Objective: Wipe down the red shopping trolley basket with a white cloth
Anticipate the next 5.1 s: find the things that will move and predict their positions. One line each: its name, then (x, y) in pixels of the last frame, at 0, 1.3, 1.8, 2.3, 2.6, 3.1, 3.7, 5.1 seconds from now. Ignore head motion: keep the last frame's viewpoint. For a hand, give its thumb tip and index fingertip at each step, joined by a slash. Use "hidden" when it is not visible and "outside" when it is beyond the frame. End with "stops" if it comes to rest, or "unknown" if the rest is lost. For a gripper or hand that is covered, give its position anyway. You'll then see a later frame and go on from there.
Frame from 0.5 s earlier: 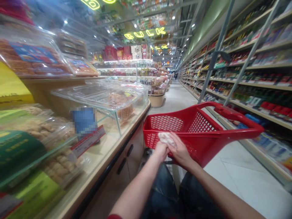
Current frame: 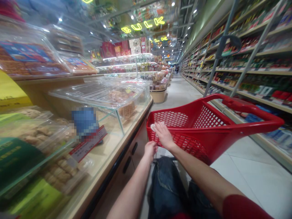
white cloth: (155, 128) hidden hidden (172, 143) (189, 130) (188, 133) (206, 129) (226, 139)

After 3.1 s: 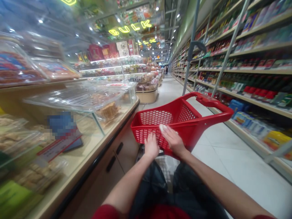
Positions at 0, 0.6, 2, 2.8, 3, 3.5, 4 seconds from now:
white cloth: (163, 130) (177, 124) (191, 131) (160, 131) (154, 135) (139, 136) (139, 139)
left hand: (156, 146)/(155, 134) (168, 144)/(163, 131) (176, 145)/(176, 132) (156, 145)/(154, 132) (151, 145)/(149, 133) (138, 149)/(136, 136) (134, 148)/(132, 136)
right hand: (167, 138)/(161, 133) (181, 134)/(175, 128) (197, 139)/(192, 130) (164, 139)/(159, 134) (157, 141)/(152, 136) (143, 142)/(138, 139) (142, 144)/(137, 141)

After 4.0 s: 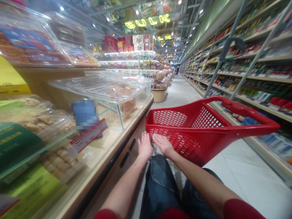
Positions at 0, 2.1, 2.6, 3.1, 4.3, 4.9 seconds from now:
white cloth: (155, 138) hidden hidden hidden (204, 129) (197, 128)

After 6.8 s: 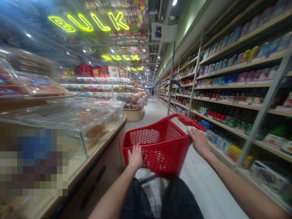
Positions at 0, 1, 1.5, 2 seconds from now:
white cloth: (193, 130) (172, 141) (169, 142) (167, 142)
right hand: (191, 138)/(186, 133) (169, 147)/(164, 141) (165, 148)/(160, 142) (164, 149)/(158, 143)

